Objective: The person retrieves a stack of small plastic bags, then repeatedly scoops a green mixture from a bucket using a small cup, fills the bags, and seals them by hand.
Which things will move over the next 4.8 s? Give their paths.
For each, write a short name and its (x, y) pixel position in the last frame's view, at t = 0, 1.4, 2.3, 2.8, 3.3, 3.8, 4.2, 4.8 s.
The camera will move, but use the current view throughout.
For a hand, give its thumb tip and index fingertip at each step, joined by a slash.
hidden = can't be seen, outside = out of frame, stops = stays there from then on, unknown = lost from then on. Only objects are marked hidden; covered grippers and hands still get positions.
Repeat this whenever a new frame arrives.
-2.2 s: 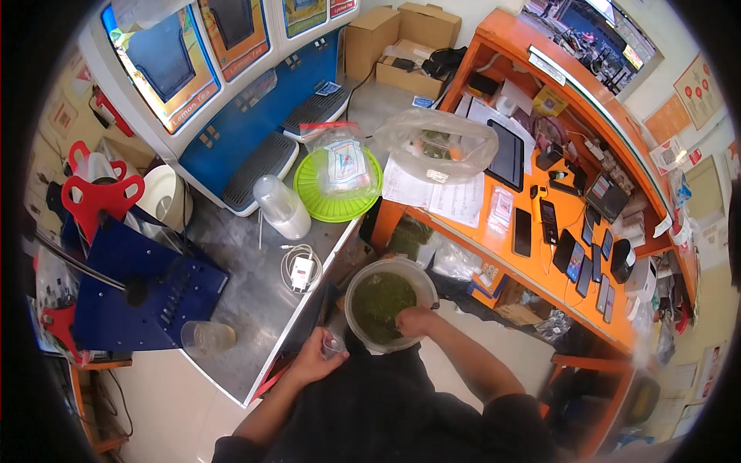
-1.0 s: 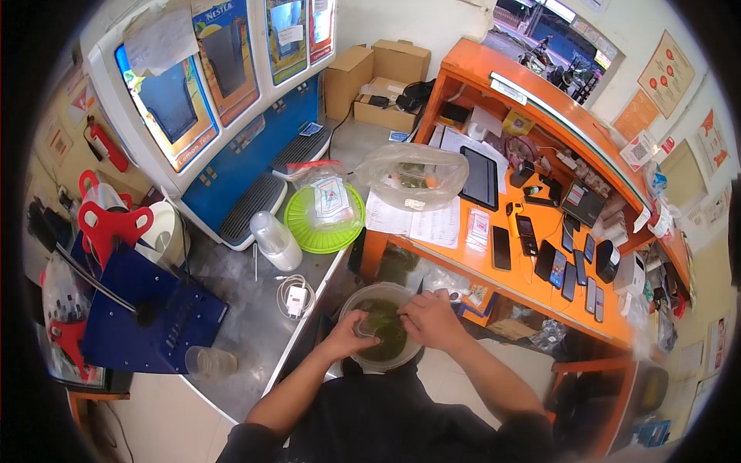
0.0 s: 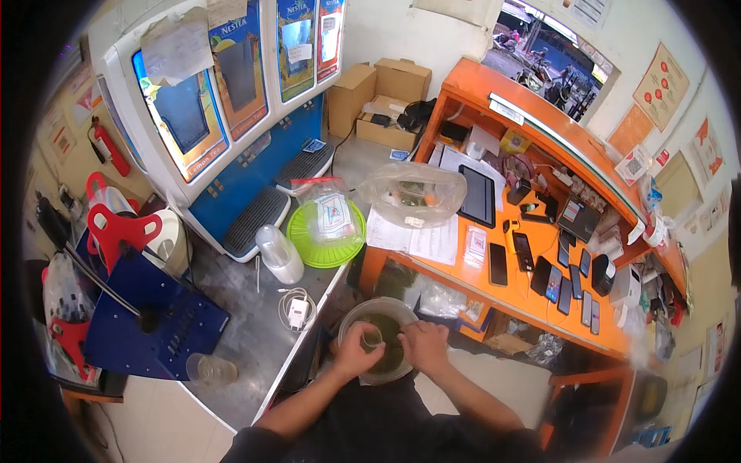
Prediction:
small clear zip bag: (370, 339) (377, 339) (380, 371) hidden hidden hidden hidden hidden
small clear zip bag: hidden hidden hidden hidden hidden (311, 395) (380, 339) (371, 351)
left hand: (382, 345)/(373, 329) (369, 338)/(370, 335) (378, 372)/(376, 366) (328, 382)/(318, 374) (313, 406)/(307, 412) (308, 405)/(301, 410) (369, 334)/(379, 339) (373, 344)/(361, 342)
right hand: (406, 336)/(409, 329) (386, 337)/(385, 324) (384, 374)/(392, 367) (427, 230)/(421, 233) (472, 272)/(475, 276) (480, 274)/(481, 274) (391, 348)/(393, 340) (383, 356)/(385, 355)

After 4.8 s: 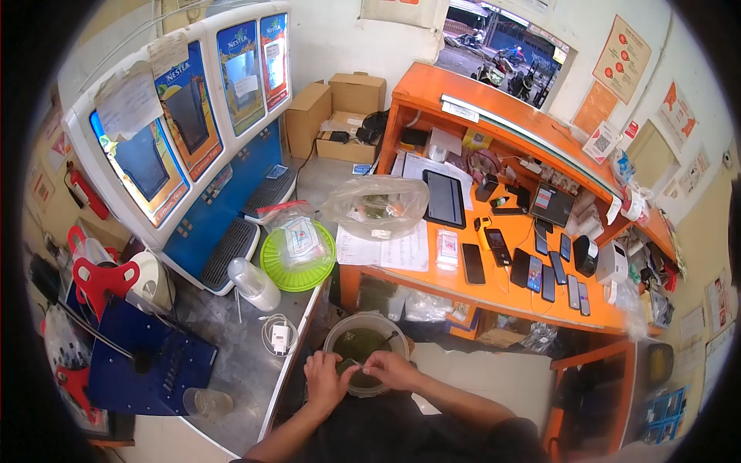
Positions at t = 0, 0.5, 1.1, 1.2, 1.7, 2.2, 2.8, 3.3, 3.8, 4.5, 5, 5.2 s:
dark-handled spoon: (386, 340) (386, 340) (386, 340) (386, 340) (386, 340) (377, 349) (387, 358) (384, 362) (384, 351) (384, 339) hidden hidden
small clear zip bag: (352, 367) (360, 382) (357, 380) (356, 383) (352, 388) (324, 400) (318, 407) (319, 395) (333, 373) (354, 352) (355, 354) (362, 352)
left hand: (352, 361)/(340, 360) (359, 384)/(356, 387) (359, 384)/(353, 371) (360, 395)/(358, 377) (357, 392)/(349, 380) (333, 410)/(317, 399) (331, 414)/(315, 404) (330, 405)/(315, 399) (346, 383)/(334, 371) (370, 362)/(363, 343) (370, 361)/(358, 346) (362, 359)/(358, 347)
right hand: (365, 370)/(368, 369) (363, 383)/(369, 388) (362, 378)/(369, 368) (362, 378)/(368, 366) (353, 398)/(346, 386) (379, 351)/(377, 342) (371, 370)/(374, 370) (390, 372)/(390, 371) (390, 353)/(388, 350) (394, 348)/(388, 340) (369, 358)/(366, 349) (373, 350)/(373, 345)

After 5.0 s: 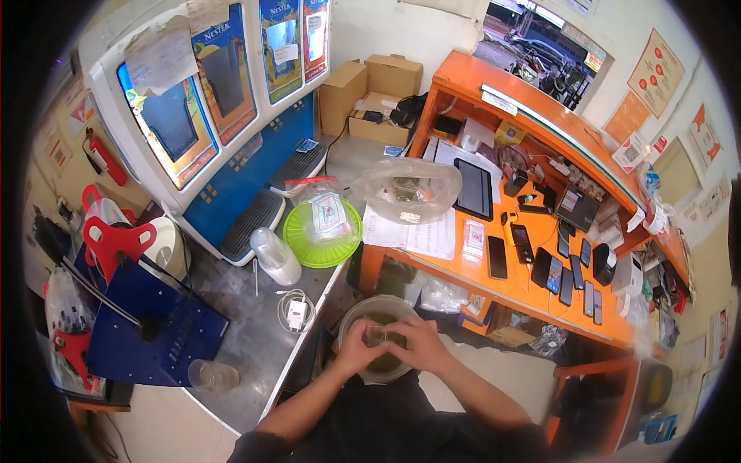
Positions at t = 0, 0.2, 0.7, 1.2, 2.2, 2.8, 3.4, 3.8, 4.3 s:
small clear zip bag: hidden hidden hidden hidden hidden hidden hidden (368, 339) (373, 368)
left hand: (389, 345)/(377, 329) (381, 343)/(378, 330) (375, 339)/(369, 322) (373, 341)/(374, 339) (365, 354)/(358, 341) (314, 411)/(310, 416) (345, 361)/(341, 363) (371, 348)/(376, 350) (373, 362)/(370, 361)
right hand: (390, 342)/(388, 333) (394, 334)/(394, 329) (400, 339)/(397, 336) (397, 340)/(394, 330) (384, 355)/(389, 355) (438, 268)/(438, 278) (470, 269)/(473, 269) (386, 335)/(381, 338) (379, 366)/(379, 361)

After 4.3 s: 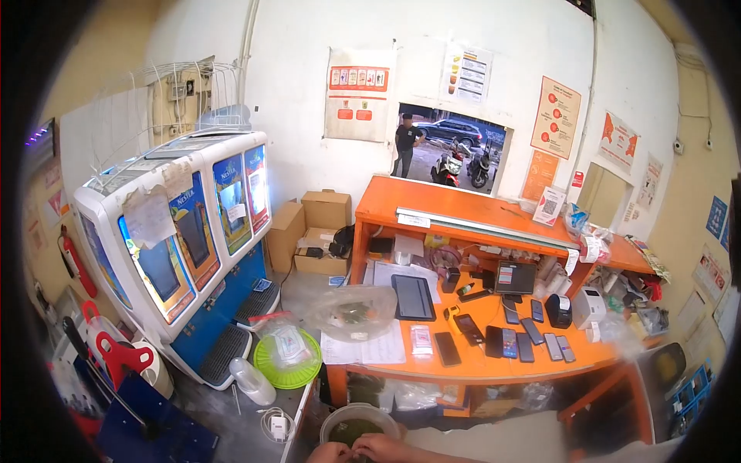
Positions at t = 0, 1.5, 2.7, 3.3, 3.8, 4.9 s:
dark-handled spoon: hidden hidden hidden (379, 447) (377, 438) (377, 422)
small clear zip bag: (353, 456) (357, 453) outside outside (326, 451) (344, 434)
left hand: (352, 452)/(349, 452) (365, 460)/(357, 445) outside outside (340, 456)/(325, 448) (359, 438)/(345, 426)
right hand: (357, 454)/(357, 450) (357, 449)/(361, 444) (362, 442)/(360, 441) (389, 447)/(392, 446) (382, 437)/(383, 438) (385, 423)/(387, 420)

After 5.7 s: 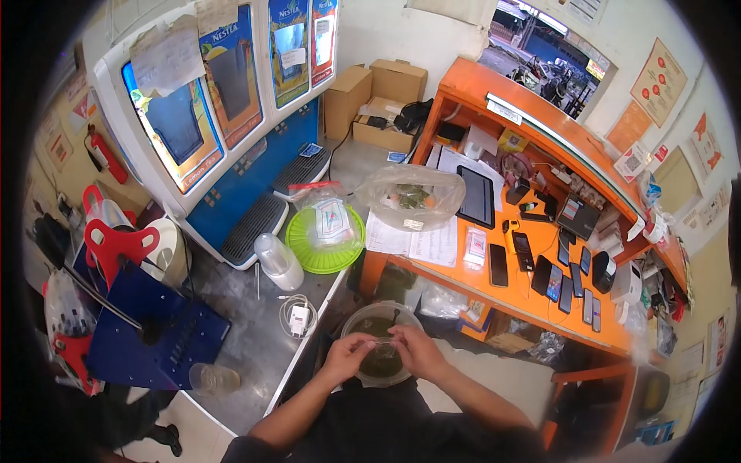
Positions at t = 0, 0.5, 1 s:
small clear zip bag: (383, 346) (385, 365) (423, 208)
left hand: (373, 346)/(376, 342) (383, 359)/(383, 357) (347, 356)/(334, 341)
right hand: (395, 342)/(393, 335) (386, 368)/(391, 362) (429, 232)/(422, 234)

